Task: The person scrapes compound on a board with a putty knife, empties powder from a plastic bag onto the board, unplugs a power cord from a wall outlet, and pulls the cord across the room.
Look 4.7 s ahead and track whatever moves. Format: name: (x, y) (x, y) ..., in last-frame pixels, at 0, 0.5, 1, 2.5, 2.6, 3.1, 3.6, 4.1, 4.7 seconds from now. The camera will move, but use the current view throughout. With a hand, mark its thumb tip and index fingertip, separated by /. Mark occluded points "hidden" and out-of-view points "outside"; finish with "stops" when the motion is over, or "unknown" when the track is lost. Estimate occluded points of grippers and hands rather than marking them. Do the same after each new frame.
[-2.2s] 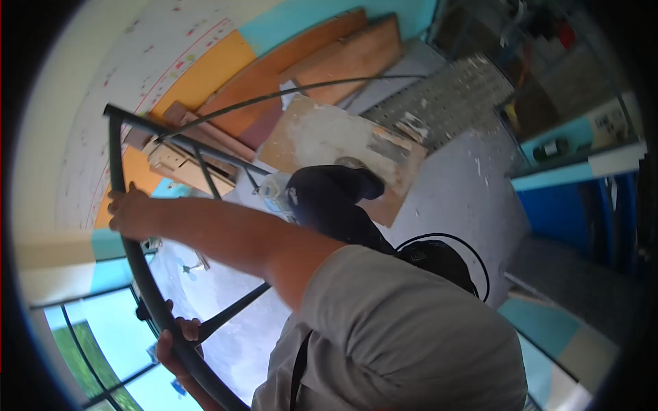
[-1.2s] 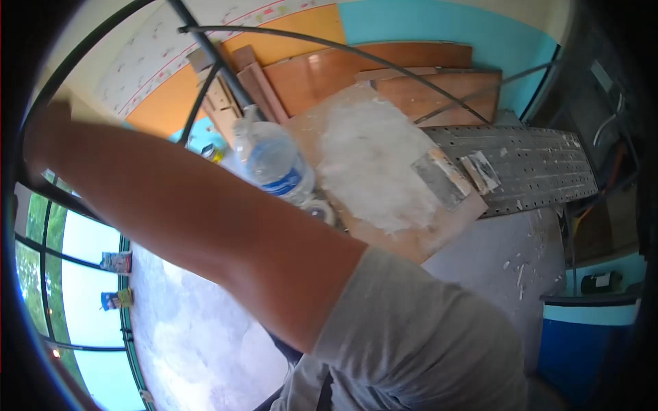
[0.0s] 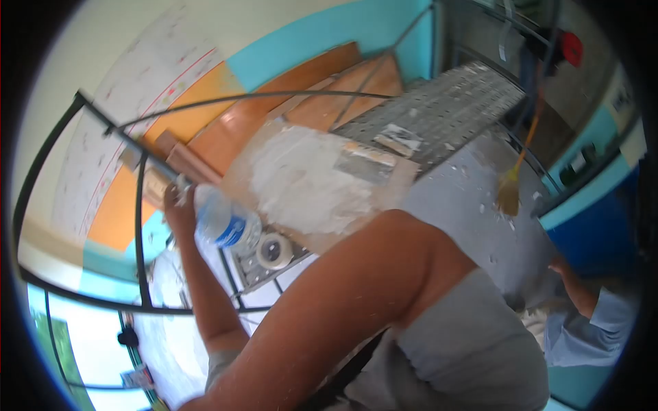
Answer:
plywood board smeared with compound: (311, 183) (311, 183) (320, 187) (335, 195) stops
large wood-handled putty knife: (365, 163) (365, 163) (365, 163) (365, 163) (365, 163) (396, 191) (395, 195) (287, 196) (316, 172)
small compound-caked putty knife: (398, 141) (398, 141) (398, 141) (398, 141) (398, 141) (390, 138) (414, 143) stops
roll of mesh tape: (273, 251) (273, 251) (272, 252) (247, 287) (241, 277) (248, 268) stops
left hand: (193, 187)/(176, 182) (176, 195)/(170, 188) (235, 244)/(219, 238) (256, 264)/(254, 264) (254, 257)/(251, 256) (386, 188)/(390, 172) (400, 174)/(403, 161) (286, 193)/(277, 192) (301, 157)/(290, 153)
right hand: outside (241, 343)/(241, 336) (403, 184)/(415, 185) (417, 226)/(417, 236) (418, 230)/(423, 242) (400, 147)/(402, 142) (424, 156)/(425, 152) (402, 160)/(407, 141) (401, 161)/(406, 141)

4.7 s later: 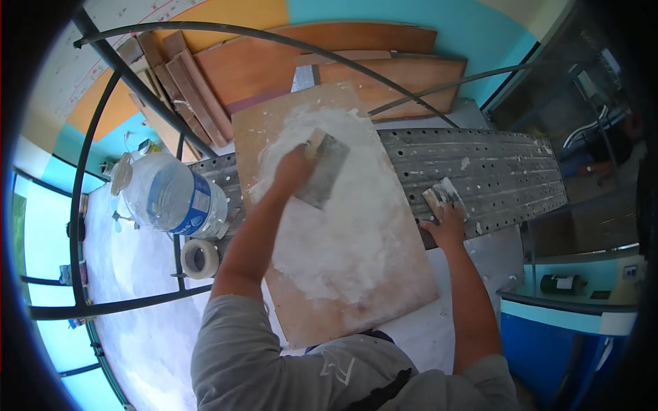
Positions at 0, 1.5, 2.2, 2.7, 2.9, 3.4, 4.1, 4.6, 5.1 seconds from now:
large wood-handled putty knife: (321, 167) (310, 124) (339, 135) (373, 234) (374, 242) (317, 293) (312, 268) (281, 288) (263, 269)
small compound-caked putty knife: (444, 199) (466, 205) stops
left hand: (312, 155)/(300, 142) (308, 117)/(302, 119) (337, 124)/(329, 120) (366, 224)/(360, 206) (369, 272)/(369, 248) (348, 300)/(336, 288) (335, 279)/(325, 275) (293, 285)/(286, 280) (295, 279)/(288, 274)
right hand: (426, 225)/(445, 204) (422, 275)/(428, 284) (423, 276)/(430, 285) (422, 275)/(426, 283) (423, 275)/(422, 277) (416, 282)/(407, 279) (420, 282)/(411, 280) (425, 284)/(418, 282) (429, 283)/(424, 283)

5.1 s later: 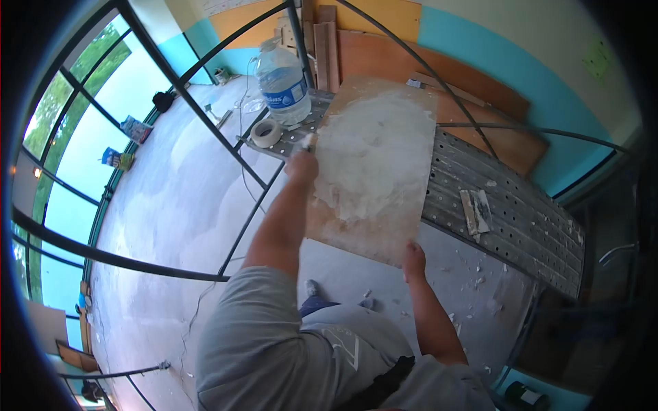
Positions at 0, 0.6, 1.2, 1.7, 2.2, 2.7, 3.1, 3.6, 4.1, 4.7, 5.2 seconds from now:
plywood board smeared with compound: (372, 164) (364, 156) (365, 149) (370, 148) (368, 151) (364, 152) (367, 158) (370, 165) (378, 173) (369, 163) (357, 161)
large wood-handled putty knife: (304, 149) (351, 165) (386, 146) (408, 149) (387, 133) (369, 131) (374, 155) (377, 222) (398, 228) (416, 231) (348, 206)
left hand: (319, 162)/(317, 160) (359, 170)/(362, 163) (393, 155)/(393, 151) (412, 157)/(414, 156) (391, 140)/(392, 140) (370, 138)/(374, 135) (377, 159)/(384, 158) (370, 229)/(379, 224) (388, 264)/(393, 242) (288, 219)/(285, 223) (281, 221)/(288, 225)
right hand: (410, 240)/(406, 245) (408, 241)/(405, 247) (409, 241)/(407, 250) (409, 243)/(408, 249) (409, 242)/(409, 250) (414, 240)/(413, 249) (419, 240)/(410, 247) (425, 238)/(406, 239) (386, 234)/(382, 235) (412, 217)/(430, 215) (340, 197)/(361, 189)

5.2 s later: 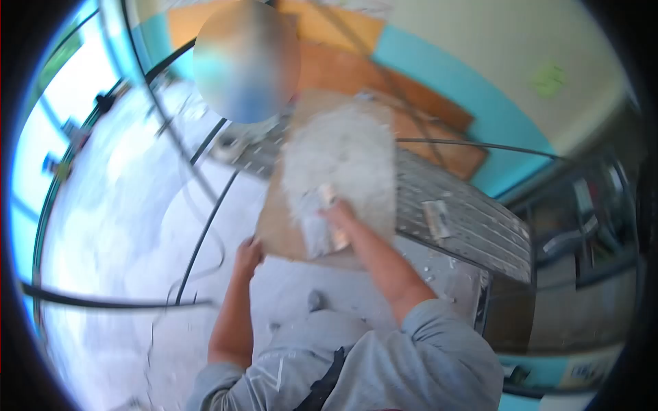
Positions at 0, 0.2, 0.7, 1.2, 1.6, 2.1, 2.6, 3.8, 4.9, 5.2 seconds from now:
plywood board smeared with compound: (334, 177) (328, 179) (327, 179) (329, 174) (330, 174) (332, 175) (329, 179) (332, 183) (332, 185) (308, 185)
large wood-handled putty knife: (324, 221) (354, 193) (352, 175) (346, 154) (316, 153) (318, 148) (364, 161) (413, 210) (382, 264) (344, 285)
left hand: (259, 240)/(265, 244) (257, 241)/(258, 239) (255, 242)/(257, 242) (255, 240)/(257, 243) (256, 241)/(256, 243) (255, 239)/(254, 240) (255, 240)/(256, 242) (216, 340)/(217, 342) (276, 242)/(276, 234) (250, 251)/(243, 240)
right hand: (317, 212)/(335, 204) (349, 185)/(358, 185) (342, 164)/(349, 163) (344, 145)/(353, 145) (309, 144)/(321, 141) (314, 138)/(323, 138) (358, 153)/(366, 146) (414, 197)/(423, 204) (385, 254)/(385, 256) (349, 275)/(351, 273)

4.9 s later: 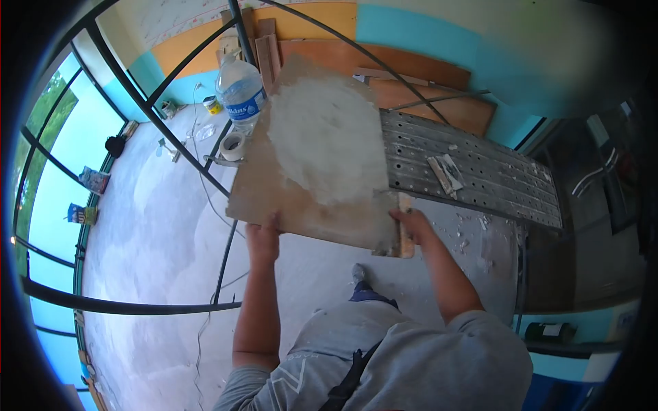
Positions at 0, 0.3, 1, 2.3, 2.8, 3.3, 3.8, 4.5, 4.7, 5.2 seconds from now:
plywood board smeared with compound: (321, 154) (288, 152) (304, 155) (338, 156) (339, 153) (339, 153) (339, 153) (339, 153) (339, 153) hidden
large wood-handled putty knife: (392, 224) (358, 255) (327, 166) (443, 256) (387, 180) (345, 173) (306, 202) (236, 257) hidden hidden
left hand: (274, 212)/(275, 206) (234, 207)/(232, 204) (235, 252)/(235, 234) (292, 207)/(299, 208) (266, 301)/(255, 305) (252, 327)/(251, 333) (243, 377)/(250, 381) outside outside outside
right hand: (392, 213)/(395, 216) (360, 239)/(363, 239) (341, 154)/(335, 154) (457, 243)/(458, 241) (399, 163)/(400, 162) (328, 146)/(342, 139) (241, 285)/(236, 272) (231, 345)/(240, 341) (202, 345)/(210, 341) (123, 334)/(127, 330)

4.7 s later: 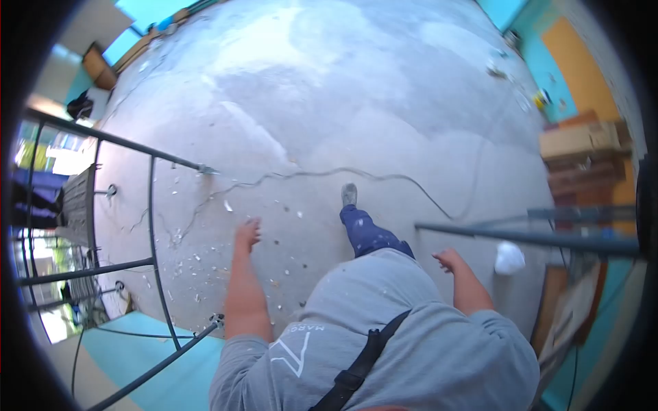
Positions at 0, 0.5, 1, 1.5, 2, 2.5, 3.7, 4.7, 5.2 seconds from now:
left hand: (258, 218)/(257, 220) (227, 222)/(231, 236) (179, 109)/(179, 117) (159, 84)/(157, 91) (130, 72)/(131, 78) (126, 62)/(125, 67) (139, 39)/(139, 41) (154, 42)/(153, 44) (144, 42)/(143, 44)
right hand: (432, 254)/(438, 261) (335, 85)/(343, 90) (256, 48)/(261, 50) (220, 22)/(225, 23) (175, 26)/(178, 26) (167, 23)/(170, 23) (150, 29)/(151, 30) (140, 42)/(139, 44) (132, 46)/(130, 49)

